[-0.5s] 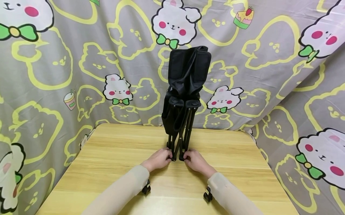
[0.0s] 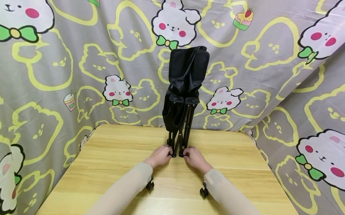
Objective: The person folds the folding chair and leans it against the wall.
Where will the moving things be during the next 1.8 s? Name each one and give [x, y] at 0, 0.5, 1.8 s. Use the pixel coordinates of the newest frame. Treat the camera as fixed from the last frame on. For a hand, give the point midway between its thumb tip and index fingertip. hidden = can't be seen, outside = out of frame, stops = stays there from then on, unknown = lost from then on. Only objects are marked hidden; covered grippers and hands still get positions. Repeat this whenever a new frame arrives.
black folding chair: [183, 100] [183, 97] [183, 93]
left hand: [171, 157] [172, 152] [172, 146]
right hand: [185, 158] [185, 153] [185, 147]

